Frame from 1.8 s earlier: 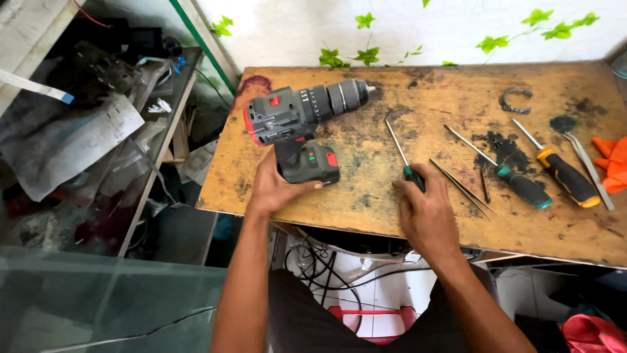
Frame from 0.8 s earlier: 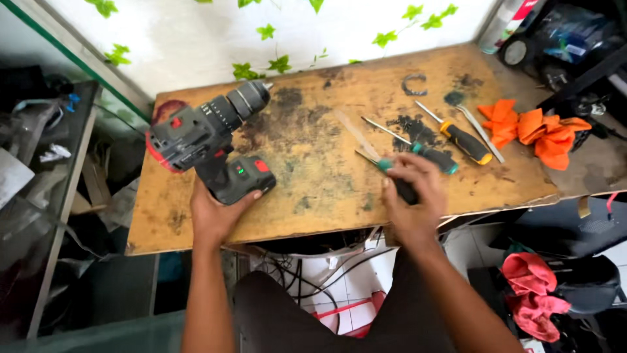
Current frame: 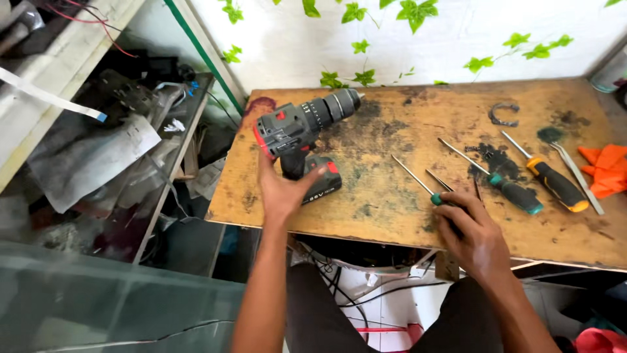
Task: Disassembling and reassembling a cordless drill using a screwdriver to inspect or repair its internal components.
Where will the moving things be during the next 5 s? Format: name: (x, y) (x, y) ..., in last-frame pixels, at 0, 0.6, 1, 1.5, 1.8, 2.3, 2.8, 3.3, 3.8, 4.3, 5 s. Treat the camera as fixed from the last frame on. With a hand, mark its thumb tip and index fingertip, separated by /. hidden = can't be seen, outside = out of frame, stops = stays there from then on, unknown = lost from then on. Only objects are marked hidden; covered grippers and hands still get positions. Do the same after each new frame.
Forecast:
green and black screwdriver: (432, 194) (433, 195) (432, 195) (433, 194) (433, 195) (433, 196) (432, 194) (433, 195) (432, 195) (432, 194) (420, 185)
left hand: (327, 174)/(282, 137) (318, 144)/(303, 147) (321, 139)/(298, 149) (318, 145)/(298, 142) (317, 145)/(298, 145) (320, 153)/(306, 171) (312, 152)/(301, 137) (309, 150)/(289, 129) (315, 150)/(303, 136) (328, 147)/(306, 132) (324, 146)/(300, 134)
right hand: (440, 216)/(435, 213) (441, 218)/(436, 209) (436, 220)/(433, 210) (437, 217)/(435, 211) (437, 217)/(435, 210) (439, 218)/(436, 212) (439, 218)/(435, 210) (439, 217)/(435, 210) (438, 217)/(435, 210) (438, 218)/(436, 210) (423, 212)/(420, 203)

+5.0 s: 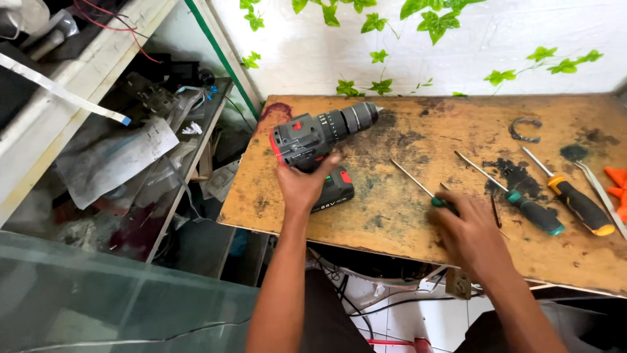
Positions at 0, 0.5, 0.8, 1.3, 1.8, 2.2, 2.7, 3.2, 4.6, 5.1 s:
green and black screwdriver: (434, 198) (429, 190) (426, 185) stops
left hand: (337, 156)/(314, 143) (335, 162)/(319, 149) (336, 162)/(314, 145) (336, 161)/(309, 140) (337, 159)/(316, 143) (334, 158)/(317, 149) (332, 164)/(316, 148) (327, 161)/(311, 154) (340, 199)/(308, 166) (305, 211)/(275, 191)
right hand: (436, 226)/(433, 217) (362, 141)/(364, 92) (347, 135)/(350, 130) (348, 134)/(343, 114) (342, 107)/(346, 111) (354, 143)/(351, 128) (344, 156)/(350, 131) (341, 198)/(356, 176) (462, 167)/(466, 169) (458, 176)/(462, 172)

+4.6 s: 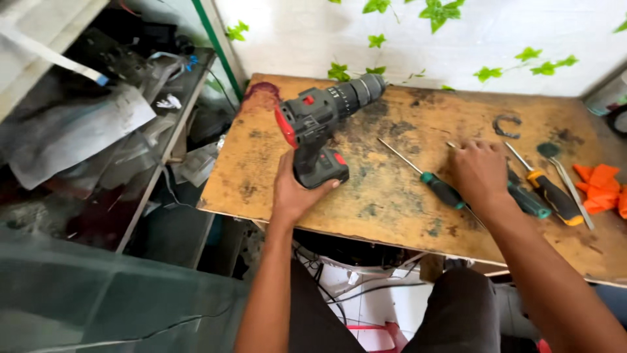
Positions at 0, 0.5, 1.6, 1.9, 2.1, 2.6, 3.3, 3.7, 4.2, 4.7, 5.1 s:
grey and red cordless drill: (315, 122) (317, 125) (317, 125) (317, 125) (317, 125) (317, 125) (317, 125) (317, 125) (308, 115) (302, 98) (299, 96)
green and black screwdriver: (422, 174) (422, 174) (429, 176) (433, 173) (435, 205) (432, 212) (431, 211) (432, 209) (438, 206) (440, 206) (442, 199)
small black screw: hidden hidden hidden hidden hidden (363, 179) (367, 176) (368, 171) (380, 162) (380, 160) (388, 148)
left hand: (338, 185)/(304, 149) (309, 196)/(274, 173) (356, 215)/(347, 211) (382, 179)/(376, 168) (366, 174)/(363, 168) (357, 177)/(361, 170) (363, 178)/(368, 173) (367, 185)/(371, 168) (322, 137)/(315, 140) (314, 122)/(308, 122) (313, 123)/(306, 125)
right hand: (451, 158)/(455, 160) (453, 166)/(456, 163) (434, 200)/(437, 185) (444, 192)/(442, 177) (452, 214)/(450, 203) (443, 217)/(448, 211) (450, 218)/(450, 211) (450, 219)/(449, 210) (458, 215)/(459, 205) (460, 216)/(460, 207) (457, 212)/(459, 202)

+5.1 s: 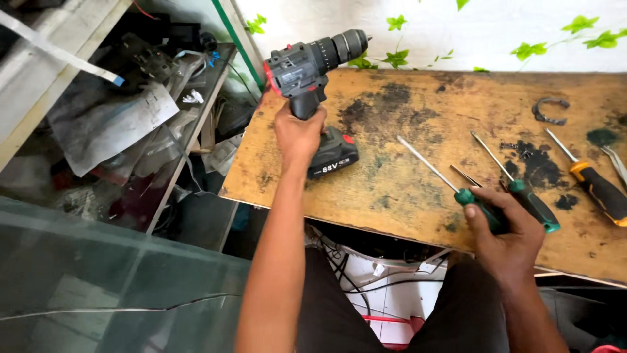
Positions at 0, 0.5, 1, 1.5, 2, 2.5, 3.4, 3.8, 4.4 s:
grey and red cordless drill: (306, 86) (320, 99) stops
green and black screwdriver: (458, 191) (391, 176) (382, 181) (369, 180) (370, 176) (371, 168) (375, 167) (378, 161) (379, 161)
small black screw: (398, 137) (311, 125) hidden hidden hidden hidden hidden hidden hidden
left hand: (323, 113)/(316, 115) (330, 119)/(315, 120) (331, 120)/(315, 119) (333, 120)/(316, 120) (341, 116)/(301, 102) (339, 108)/(322, 101) (338, 109)/(319, 99) (338, 107)/(320, 94) (339, 105)/(319, 94)
right hand: (471, 205)/(474, 194) (397, 189)/(402, 177) (390, 194)/(395, 185) (381, 195)/(383, 184) (377, 194)/(392, 182) (372, 181)/(387, 174) (361, 183)/(397, 163) (379, 168)/(402, 165) (376, 166)/(407, 167)

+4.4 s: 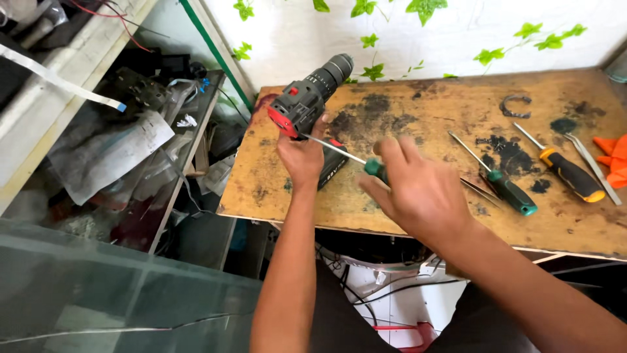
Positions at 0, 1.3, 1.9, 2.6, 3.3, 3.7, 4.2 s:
left hand: (324, 116)/(305, 109) (325, 116)/(306, 111) (327, 122)/(310, 117) (326, 117)/(315, 125) (325, 118)/(305, 116) (325, 119)/(309, 115) (323, 116)/(313, 121)
right hand: (363, 167)/(391, 165) (373, 171)/(373, 169) (363, 174)/(381, 165) (368, 184)/(372, 178) (365, 194)/(360, 155) (367, 184)/(369, 157) (375, 171)/(374, 171)

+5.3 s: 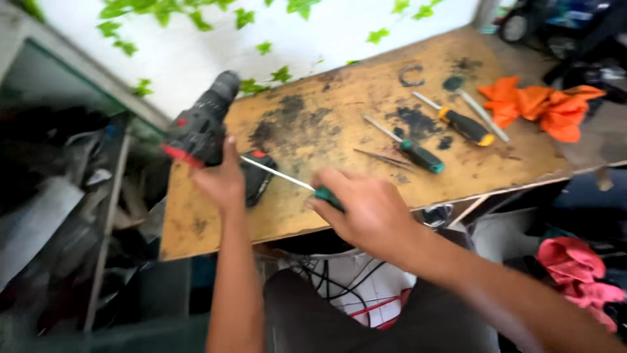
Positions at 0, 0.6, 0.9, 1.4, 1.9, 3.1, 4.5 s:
green and black screwdriver: (315, 190) (496, 279) (493, 281) (441, 241) (372, 241) (335, 219) (274, 155)
small black screw: hidden hidden hidden hidden (305, 197) (269, 178) (208, 139)
left hand: (234, 140)/(216, 141) (383, 112)/(379, 107) (388, 115)/(388, 115) (354, 146)/(354, 140) (298, 200)/(301, 193) (266, 182)/(271, 174) (234, 157)/(249, 152)
right hand: (316, 207)/(318, 189) (489, 286)/(502, 280) (485, 291)/(497, 281) (446, 255)/(451, 240) (380, 256)/(382, 240) (339, 230)/(339, 219) (284, 163)/(278, 156)

